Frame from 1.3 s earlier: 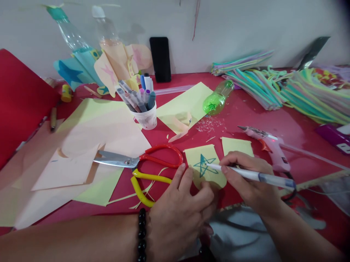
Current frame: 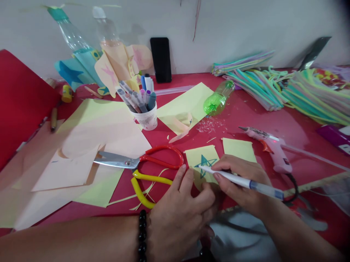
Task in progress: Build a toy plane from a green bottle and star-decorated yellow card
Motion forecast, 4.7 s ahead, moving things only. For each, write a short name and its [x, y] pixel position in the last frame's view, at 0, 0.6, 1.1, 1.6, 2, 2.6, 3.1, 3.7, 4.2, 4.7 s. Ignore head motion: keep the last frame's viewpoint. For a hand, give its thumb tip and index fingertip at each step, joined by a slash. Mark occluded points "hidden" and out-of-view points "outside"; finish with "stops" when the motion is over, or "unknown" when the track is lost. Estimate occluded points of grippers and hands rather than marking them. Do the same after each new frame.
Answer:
white marker pen: [240, 180] [248, 180] [241, 181] [243, 181] [237, 181] [248, 182] [248, 181] [250, 180] [249, 178] [248, 184]
right hand: [217, 175]/[214, 174] [222, 171]/[219, 173] [219, 175]/[217, 175] [219, 174]/[217, 175] [215, 175]/[212, 174] [221, 174]/[220, 176] [224, 171]/[222, 173] [225, 171]/[224, 174] [224, 170]/[223, 174] [223, 175]/[221, 179]

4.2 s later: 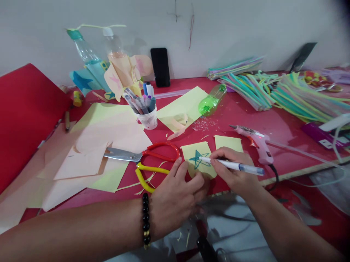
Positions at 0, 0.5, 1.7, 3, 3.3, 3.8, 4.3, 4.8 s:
white marker pen: [232, 165] [230, 170] [231, 175] [232, 165] stops
right hand: [213, 160]/[212, 163] [211, 164]/[210, 167] [212, 169]/[210, 171] [213, 161]/[213, 164] [215, 159]/[215, 163] [216, 159]/[216, 163] [216, 160]/[215, 164] [216, 157]/[215, 161]

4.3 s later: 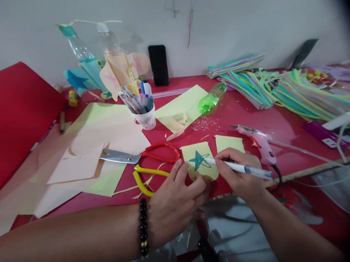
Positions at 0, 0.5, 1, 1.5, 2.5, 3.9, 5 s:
right hand: [218, 162]/[216, 166] [217, 159]/[216, 163] [221, 157]/[221, 163] [223, 157]/[223, 162] [219, 160]/[218, 165] [219, 158]/[218, 163] [221, 162]/[222, 168]

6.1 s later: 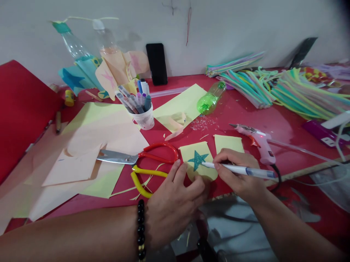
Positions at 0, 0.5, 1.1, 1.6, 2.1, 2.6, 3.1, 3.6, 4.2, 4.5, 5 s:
white marker pen: [238, 170] [242, 168] [233, 170] [239, 167] [247, 169] [243, 169] [249, 170] [249, 170] [242, 169] [242, 168] [241, 171]
right hand: [219, 164]/[220, 170] [219, 162]/[218, 168] [215, 164]/[213, 168] [217, 160]/[216, 164] [222, 163]/[224, 171] [223, 163]/[224, 171] [224, 164]/[227, 172] [225, 164]/[227, 172] [219, 162]/[218, 168] [219, 162]/[219, 168] [217, 165]/[217, 170]

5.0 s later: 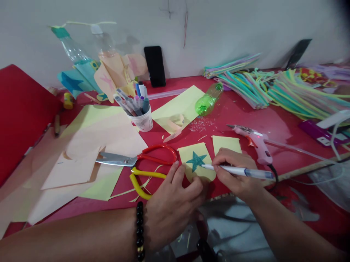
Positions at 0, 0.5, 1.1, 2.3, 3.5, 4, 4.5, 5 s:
white marker pen: [237, 171] [232, 175] [230, 176] [237, 172] [227, 173] [244, 168] [237, 171] [236, 171]
right hand: [214, 166]/[214, 171] [212, 174]/[210, 176] [210, 174]/[208, 178] [214, 169]/[214, 172] [208, 171]/[206, 173] [221, 161]/[222, 165] [217, 167]/[215, 170] [215, 167]/[213, 170]

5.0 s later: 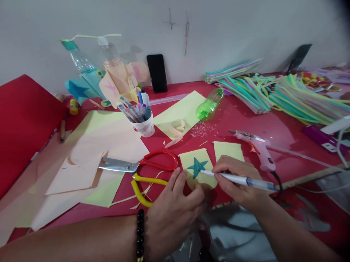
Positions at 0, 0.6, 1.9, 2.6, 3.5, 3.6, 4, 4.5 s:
white marker pen: [238, 179] [260, 171] [262, 193] [271, 166] [261, 160] [260, 160] [262, 164] [266, 170]
plain yellow card piece: [229, 155] [229, 155] [226, 162] [227, 165] stops
left hand: [208, 225]/[205, 195] [202, 217]/[206, 192] [242, 210]/[233, 180] [241, 220]/[230, 184] [241, 220]/[235, 185] [242, 220]/[236, 185] [242, 222]/[236, 185] [241, 221]/[240, 187]
right hand: [216, 175]/[214, 177] [242, 164]/[239, 154] [248, 184]/[238, 180] [247, 160]/[246, 160] [239, 157]/[240, 159] [239, 157]/[239, 159] [240, 160]/[241, 164] [243, 167]/[244, 172]

